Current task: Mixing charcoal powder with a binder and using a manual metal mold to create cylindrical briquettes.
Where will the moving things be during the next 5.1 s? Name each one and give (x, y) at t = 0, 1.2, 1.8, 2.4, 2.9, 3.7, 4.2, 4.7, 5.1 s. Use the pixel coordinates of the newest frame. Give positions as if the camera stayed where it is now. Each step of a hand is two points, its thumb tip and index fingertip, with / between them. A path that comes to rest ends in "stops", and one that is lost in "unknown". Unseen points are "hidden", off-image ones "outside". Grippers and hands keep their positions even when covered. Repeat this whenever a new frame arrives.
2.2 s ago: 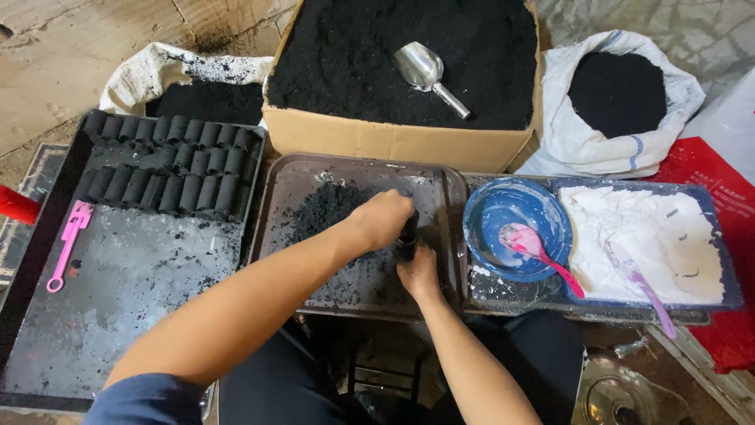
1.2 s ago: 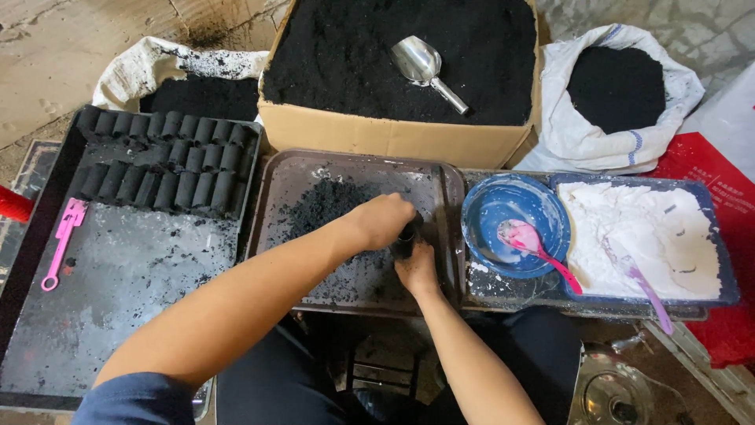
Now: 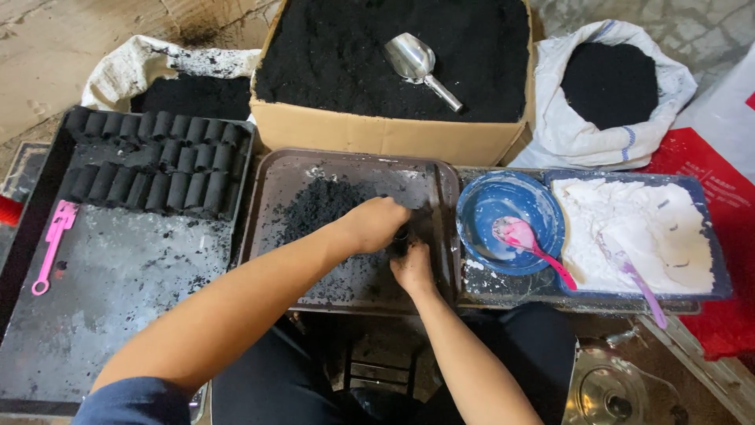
damp black charcoal mixture: (319, 208) (324, 213) (324, 228) (329, 236) (321, 211) stops
left hand: (391, 229)/(395, 227) (327, 242)/(333, 230) (323, 227)/(324, 220) (341, 220)/(342, 213) (377, 228)/(381, 221) (386, 223)/(387, 223) (386, 221)/(385, 220) (338, 262)/(319, 227) (318, 258)/(323, 249)

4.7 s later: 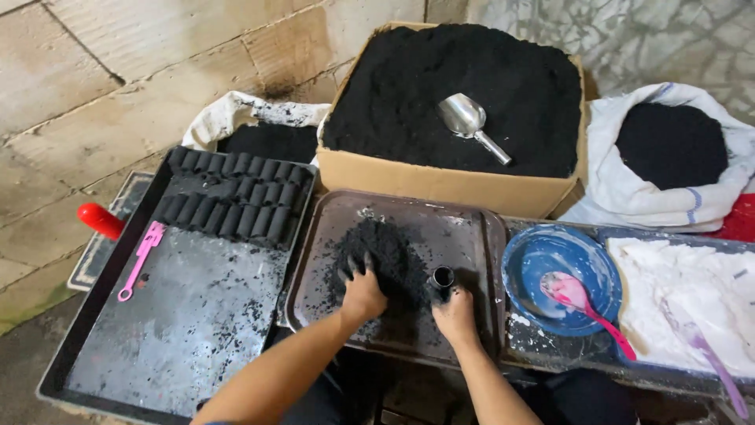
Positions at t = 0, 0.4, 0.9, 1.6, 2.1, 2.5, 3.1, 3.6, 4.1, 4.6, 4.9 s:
left hand: (385, 299)/(370, 263) (364, 292)/(369, 284) (422, 277)/(423, 270) (437, 264)/(432, 263) (437, 267)/(434, 269) (436, 266)/(432, 272) (407, 257)/(405, 248) (384, 286)/(400, 267) (387, 272)/(392, 269) (427, 264)/(431, 264) (433, 273)/(432, 267)
right hand: (438, 294)/(438, 293) (436, 293)/(436, 292) (438, 290)/(437, 290) (424, 283)/(433, 291) (427, 283)/(433, 291) (431, 283)/(435, 291) (436, 284)/(437, 290) (438, 296)/(439, 294) (437, 288)/(436, 286) stops

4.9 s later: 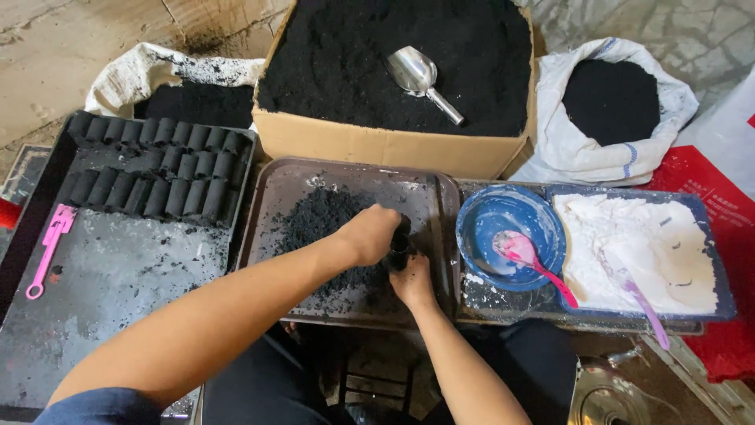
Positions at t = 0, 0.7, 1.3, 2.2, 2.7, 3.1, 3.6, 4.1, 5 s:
left hand: (387, 244)/(386, 237) (387, 243)/(387, 240) (382, 240)/(380, 238) (328, 255)/(343, 242) (347, 249)/(354, 244) (380, 238)/(386, 236) (380, 240)/(382, 232) (380, 252)/(385, 247) (366, 265)/(381, 253)
right hand: (389, 254)/(393, 263) (387, 255)/(390, 262) (388, 253)/(393, 259) (391, 257)/(396, 259) (394, 259)/(394, 259) (392, 257)/(393, 256) (395, 257)/(394, 253) (391, 262)/(390, 258) (417, 250)/(417, 239)

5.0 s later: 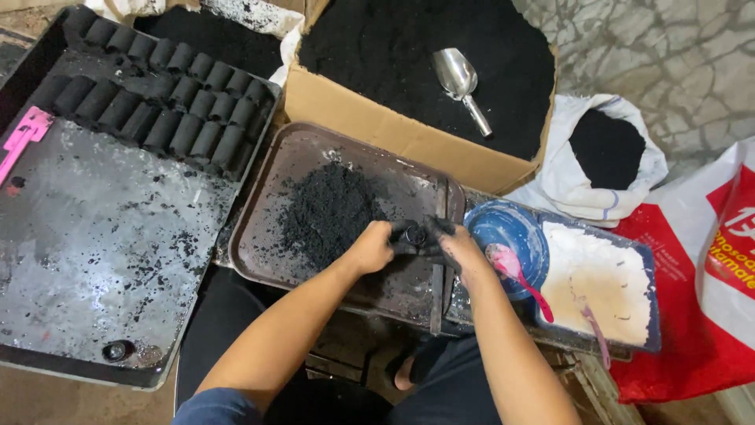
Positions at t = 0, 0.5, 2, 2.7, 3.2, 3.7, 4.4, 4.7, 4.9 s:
damp black charcoal mixture: (330, 210) (330, 210) (330, 210) (330, 210) (330, 210) (330, 210) (345, 218) (351, 222) (347, 210)
left hand: (392, 248)/(407, 240) (387, 249)/(390, 246) (390, 245)/(398, 246) (390, 244)/(400, 243) (393, 243)/(404, 244) (394, 252)/(398, 251) (331, 281)/(342, 213) (347, 248)/(349, 198) (380, 258)/(392, 227)
right hand: (444, 243)/(440, 233) (440, 245)/(444, 228) (424, 233)/(422, 216) (421, 226)/(420, 230) (424, 230)/(423, 234) (420, 262)/(419, 241) (411, 253)/(411, 250) (412, 248)/(414, 246) (411, 246)/(413, 243)

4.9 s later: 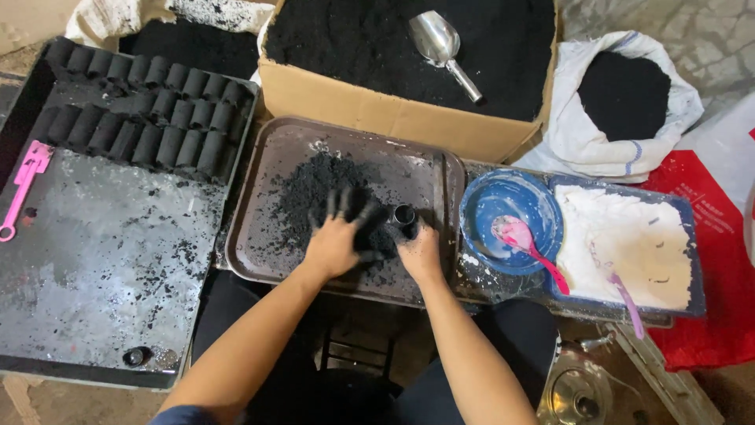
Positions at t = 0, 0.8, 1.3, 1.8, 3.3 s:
left hand: (355, 245)/(366, 210) (333, 259)/(349, 212) (322, 244)/(334, 234) (349, 215)/(356, 213) (393, 203)/(395, 205)

